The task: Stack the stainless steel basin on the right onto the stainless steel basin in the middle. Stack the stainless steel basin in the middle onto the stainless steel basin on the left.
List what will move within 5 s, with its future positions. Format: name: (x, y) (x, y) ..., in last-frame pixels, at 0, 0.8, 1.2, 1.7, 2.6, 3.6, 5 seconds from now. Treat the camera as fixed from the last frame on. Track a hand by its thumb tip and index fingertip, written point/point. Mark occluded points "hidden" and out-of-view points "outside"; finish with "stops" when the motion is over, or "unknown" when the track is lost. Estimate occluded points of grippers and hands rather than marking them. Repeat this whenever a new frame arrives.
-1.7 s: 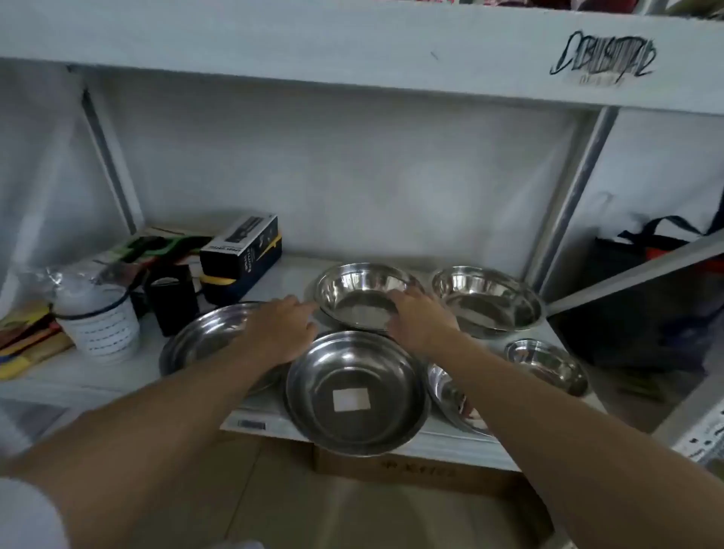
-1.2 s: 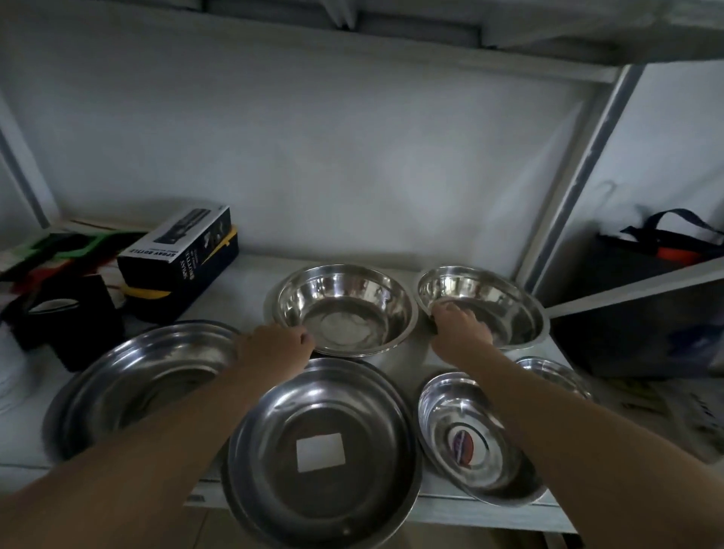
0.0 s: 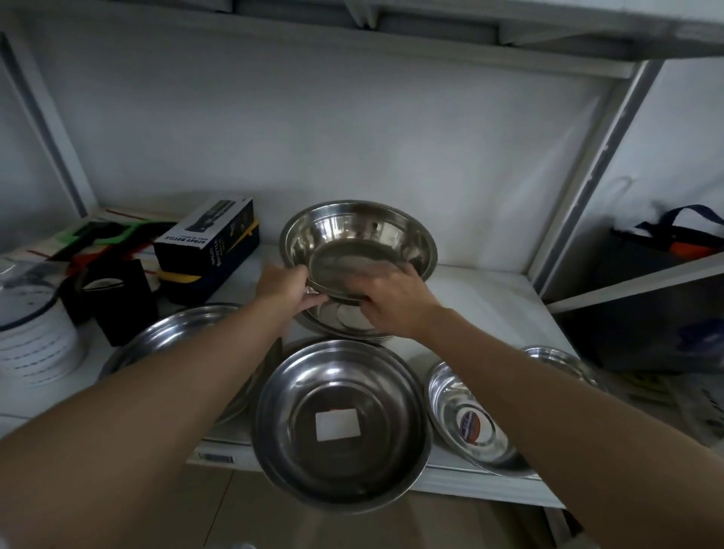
large deep steel basin: (358, 249) (363, 286) (361, 294) (357, 299) stops
steel basin with white label: (342, 422) (342, 422) (342, 422) (342, 422) (341, 416) (179, 348) (184, 365)
left hand: (309, 276)/(311, 269) (310, 301)/(303, 301) (312, 304)/(295, 306) (302, 312)/(290, 325) (267, 379)/(253, 401) (77, 353)/(94, 360) (274, 385)/(274, 369)
right hand: (364, 302)/(339, 271) (423, 296)/(429, 297) (416, 303)/(424, 303) (406, 300)/(405, 286) (332, 376)/(325, 361) (261, 344)/(265, 333) (360, 344)/(351, 329)

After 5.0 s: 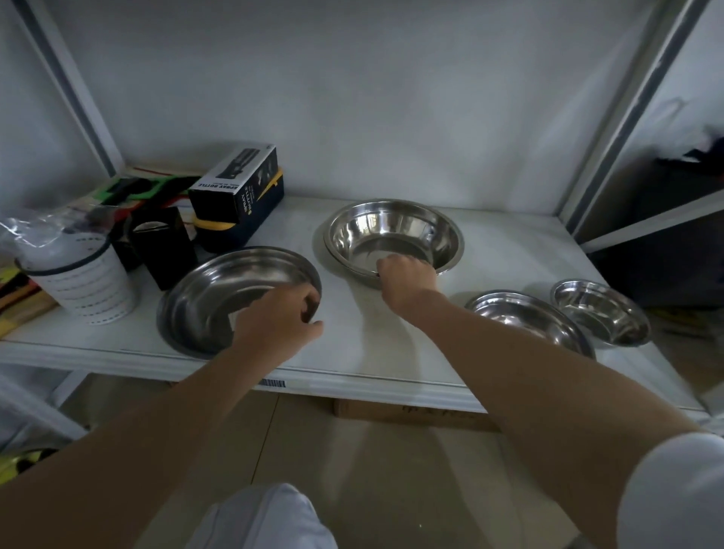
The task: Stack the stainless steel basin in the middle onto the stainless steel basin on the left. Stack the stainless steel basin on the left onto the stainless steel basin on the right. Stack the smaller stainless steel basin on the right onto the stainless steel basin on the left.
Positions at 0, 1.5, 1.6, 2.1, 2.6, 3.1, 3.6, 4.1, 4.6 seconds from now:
large deep steel basin: (393, 239) (432, 342) stops
steel basin with white label: (235, 299) (193, 275) (220, 252) (392, 284) (404, 293) (430, 312) stops
medium steel basin with red sticker: (529, 323) (529, 323) (529, 323) (529, 323) (529, 323) (529, 323) (556, 352) (586, 303) (528, 244)
left hand: (319, 317)/(317, 303) (129, 294)/(137, 287) (145, 269)/(156, 264) (319, 285)/(321, 297) (330, 290)/(327, 292) (421, 299)/(416, 292) (472, 314)/(469, 306) (463, 256)/(456, 252) (435, 244)/(439, 246)
right hand: (397, 280)/(386, 268) (288, 259)/(303, 235) (318, 248)/(322, 235) (456, 287)/(453, 283) (461, 294)/(463, 282) (540, 319)/(536, 302) (591, 342)/(580, 338) (612, 260)/(601, 242) (584, 226)/(570, 206)

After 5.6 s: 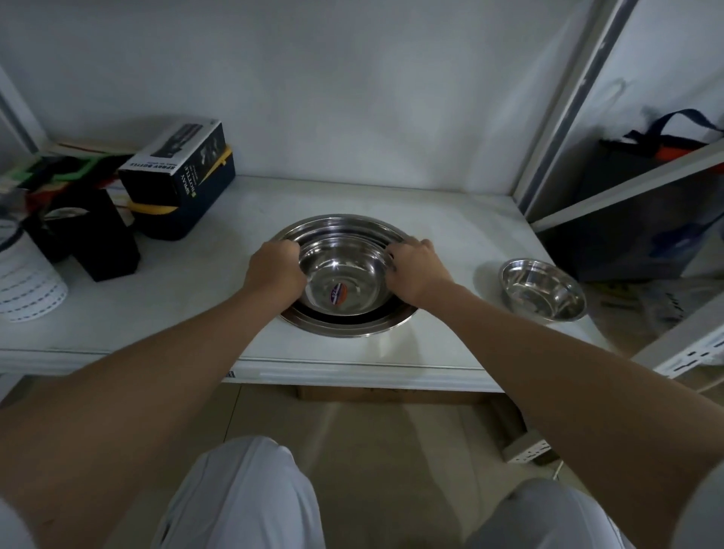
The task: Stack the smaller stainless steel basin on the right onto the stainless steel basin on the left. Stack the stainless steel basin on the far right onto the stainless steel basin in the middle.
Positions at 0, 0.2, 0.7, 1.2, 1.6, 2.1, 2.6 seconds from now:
medium steel basin with red sticker: (345, 275) (354, 289) stops
small steel bowl: (542, 290) (542, 290) (552, 287) (467, 219) (341, 219) (341, 249) (341, 275)
left hand: (294, 270)/(296, 267) (334, 263)/(334, 248) (409, 259)/(411, 248) (412, 221)/(408, 229) (315, 221)/(306, 211) (301, 254)/(302, 248) (307, 275)/(299, 273)
right hand: (392, 264)/(389, 262) (451, 261)/(450, 247) (526, 302)/(519, 299) (458, 240)/(441, 229) (350, 216)/(358, 188) (384, 246)/(379, 246) (372, 275)/(375, 278)

